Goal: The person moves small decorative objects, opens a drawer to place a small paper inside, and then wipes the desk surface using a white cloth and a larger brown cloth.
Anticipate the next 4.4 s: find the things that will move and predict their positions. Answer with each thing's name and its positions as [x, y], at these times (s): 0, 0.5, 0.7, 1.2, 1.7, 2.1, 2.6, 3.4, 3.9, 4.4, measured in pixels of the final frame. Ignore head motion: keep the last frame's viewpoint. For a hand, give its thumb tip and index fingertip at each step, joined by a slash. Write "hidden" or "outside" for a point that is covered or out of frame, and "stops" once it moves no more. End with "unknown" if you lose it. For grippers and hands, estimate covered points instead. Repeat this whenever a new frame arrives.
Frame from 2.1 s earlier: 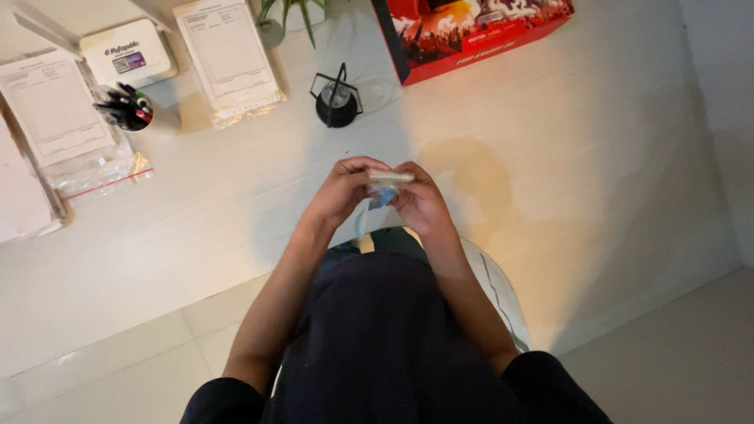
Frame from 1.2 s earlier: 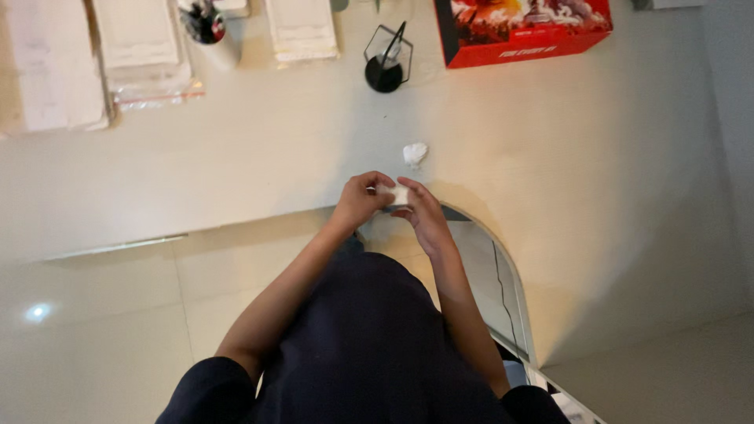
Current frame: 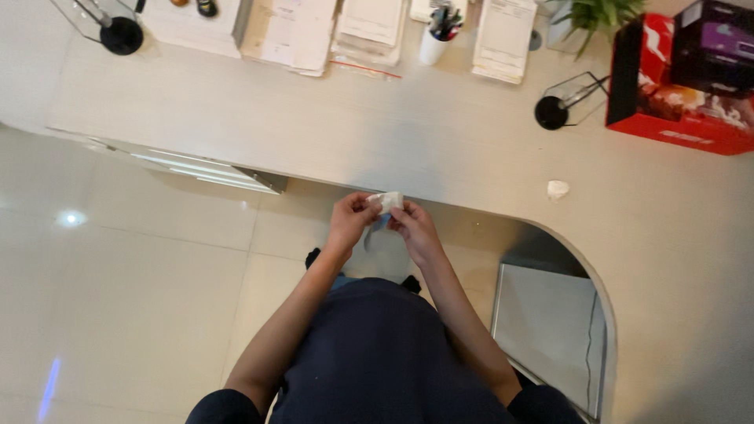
small white paper in clear plastic wrapper: [388, 204] [354, 192] [343, 186] [327, 195] [319, 195] [305, 197] [278, 200] [210, 211] [205, 221] [215, 220]
white desk drawer: [177, 161] [177, 161] [177, 161] [177, 161] [173, 201] [161, 197] [143, 224] [106, 241] [109, 251] [110, 249]
left hand: [378, 206]/[378, 200] [317, 195]/[320, 194] [300, 180]/[303, 180] [179, 205]/[195, 201] [177, 193]/[192, 186] [173, 197]/[183, 194] [150, 248]/[158, 251] [104, 282]/[115, 282] [98, 298]/[108, 297] [94, 300]/[106, 298]
right hand: [396, 210]/[392, 206] [331, 188]/[329, 187] [315, 176]/[312, 176] [275, 172]/[274, 172] [251, 173]/[250, 173] [226, 177]/[225, 177] [191, 184]/[190, 187] [126, 205]/[130, 195] [124, 212]/[128, 205] [133, 213]/[137, 205]

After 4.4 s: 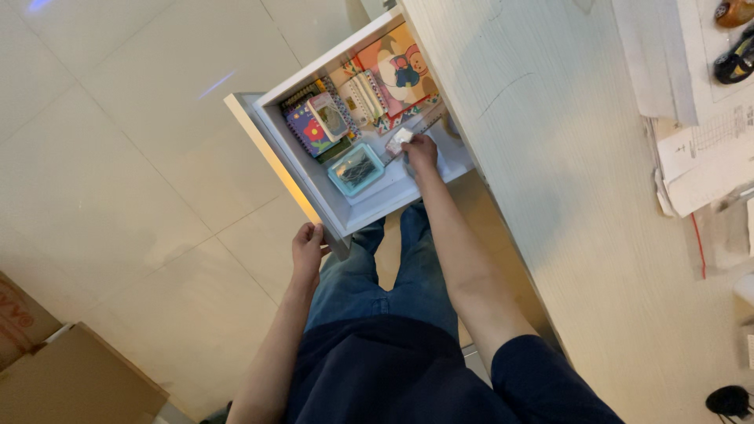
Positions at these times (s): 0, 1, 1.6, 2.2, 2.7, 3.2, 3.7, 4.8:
small white paper in clear plastic wrapper: [401, 140] [409, 157] [409, 157] hidden hidden hidden hidden hidden
white desk drawer: [348, 135] [371, 171] [393, 229] [456, 226] [485, 188] [487, 178] [488, 166] hidden
left hand: [318, 225]/[327, 230] [332, 240]/[334, 248] [352, 274]/[348, 281] [435, 250]/[427, 237] [470, 193]/[470, 197] [472, 172]/[468, 191] [478, 158]/[478, 178] [495, 187]/[494, 205]
right hand: [401, 144]/[410, 136] [418, 220]/[422, 200] [420, 315]/[433, 294] [488, 327]/[493, 308] [550, 321]/[549, 302] [564, 302]/[566, 289] [565, 298]/[565, 286] [546, 310]/[552, 304]

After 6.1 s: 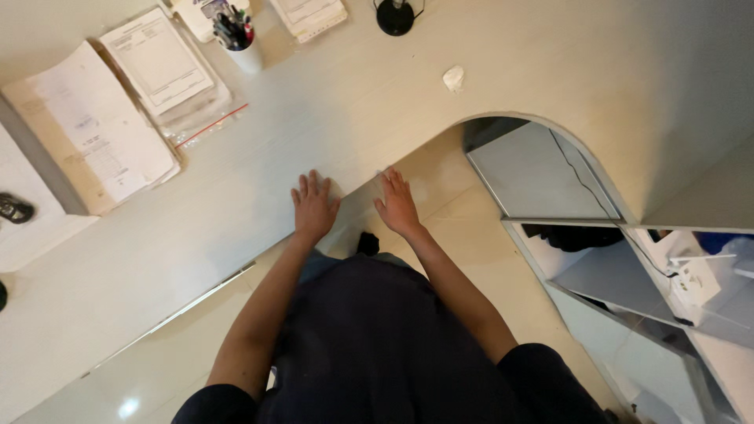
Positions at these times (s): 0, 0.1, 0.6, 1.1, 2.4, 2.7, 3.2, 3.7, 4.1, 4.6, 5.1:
small crumpled white cloth: [454, 79] [454, 79] [454, 79] [471, 67] [410, 71] [451, 117] [467, 93] [485, 69] [386, 87] [409, 83] [327, 88]
left hand: [338, 202]/[326, 180] [349, 196]/[338, 172] [383, 138]/[374, 116] [414, 99]/[407, 76] [418, 97]/[406, 86] [393, 97]/[382, 90] [391, 95]/[380, 87] [389, 98]/[380, 90] [395, 89]/[387, 77] [430, 87]/[418, 64] [374, 80]/[345, 61]
right hand: [376, 201]/[383, 173] [385, 192]/[393, 165] [420, 140]/[431, 113] [456, 84]/[475, 57] [419, 88]/[421, 49] [475, 131]/[461, 101] [418, 96]/[419, 61] [491, 86]/[488, 50] [406, 84]/[395, 62] [477, 82]/[474, 71] [478, 78]/[475, 70]

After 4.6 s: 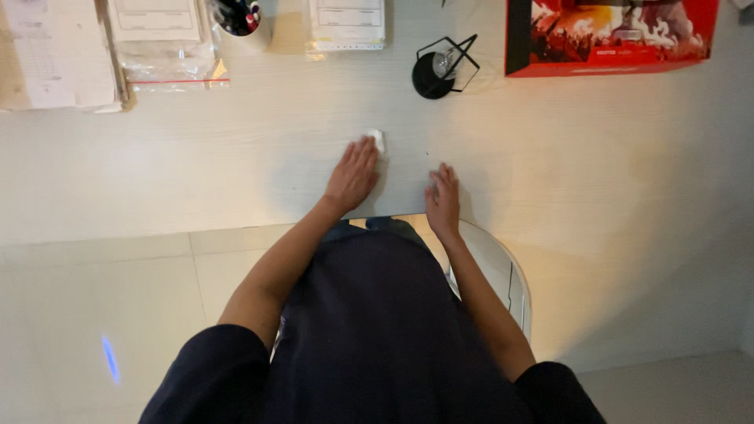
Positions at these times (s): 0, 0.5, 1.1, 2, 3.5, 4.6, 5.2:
small crumpled white cloth: [375, 141] [281, 110] [299, 129] [384, 121] [438, 180] [448, 128] [477, 65]
left hand: [376, 173]/[374, 143] [320, 140]/[294, 108] [323, 169]/[308, 129] [399, 168]/[397, 126] [433, 210]/[454, 188] [447, 156]/[463, 131] [537, 90]/[552, 57]
right hand: [428, 188]/[431, 174] [427, 188]/[431, 176] [430, 189]/[433, 180] [473, 211]/[476, 205] [471, 212]/[481, 198] [478, 149]/[484, 139] [619, 94]/[629, 85]

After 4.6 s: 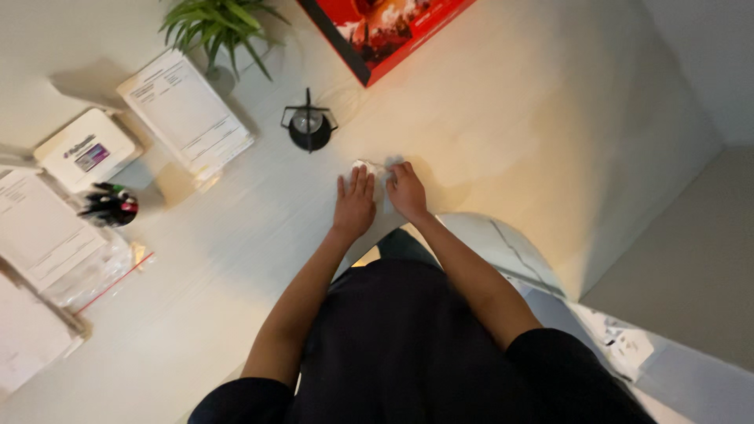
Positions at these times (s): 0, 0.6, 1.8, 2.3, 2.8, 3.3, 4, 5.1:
small crumpled white cloth: [364, 168] [343, 119] hidden hidden [371, 118] stops
brown checked cloth: hidden hidden outside outside outside [464, 99] [413, 149] [411, 203]
left hand: [369, 201]/[369, 173] [405, 106]/[399, 75] outside outside outside [452, 101]/[450, 85] [396, 131]/[410, 137] [394, 209]/[357, 185]
right hand: [390, 181]/[390, 170] [476, 67]/[479, 56] outside outside outside [499, 87]/[496, 66] [449, 163]/[451, 145] [427, 202]/[420, 181]

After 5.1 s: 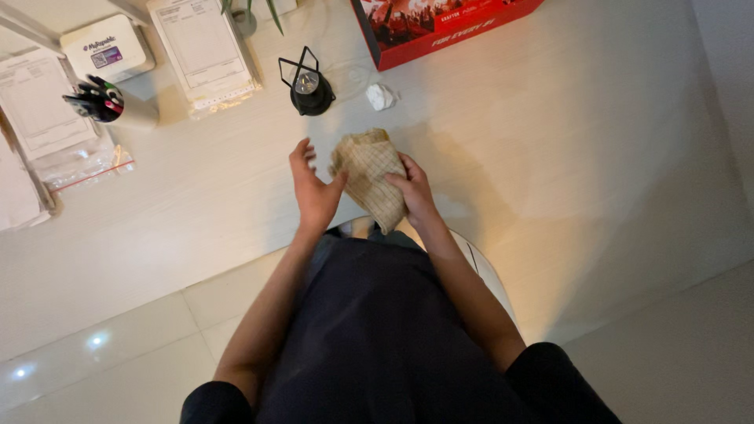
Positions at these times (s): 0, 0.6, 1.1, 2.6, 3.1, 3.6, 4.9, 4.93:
small crumpled white cloth: [379, 97] [379, 97] [379, 97] [379, 97] [379, 97] [374, 111] [282, 198] [279, 198]
brown checked cloth: [372, 174] [371, 175] [384, 170] [404, 199] [401, 156] [495, 153] [390, 112] [373, 121]
left hand: [347, 174]/[312, 138] [358, 159]/[367, 152] [363, 164]/[377, 163] [309, 195]/[308, 189] [355, 156]/[359, 141] [381, 121]/[387, 106] [292, 190]/[294, 184] [290, 189]/[292, 184]
right hand: [387, 177]/[388, 154] [396, 182]/[391, 164] [391, 168]/[390, 150] [393, 221]/[382, 206] [381, 171]/[392, 142] [470, 164]/[480, 140] [370, 129]/[365, 100] [357, 141]/[350, 112]

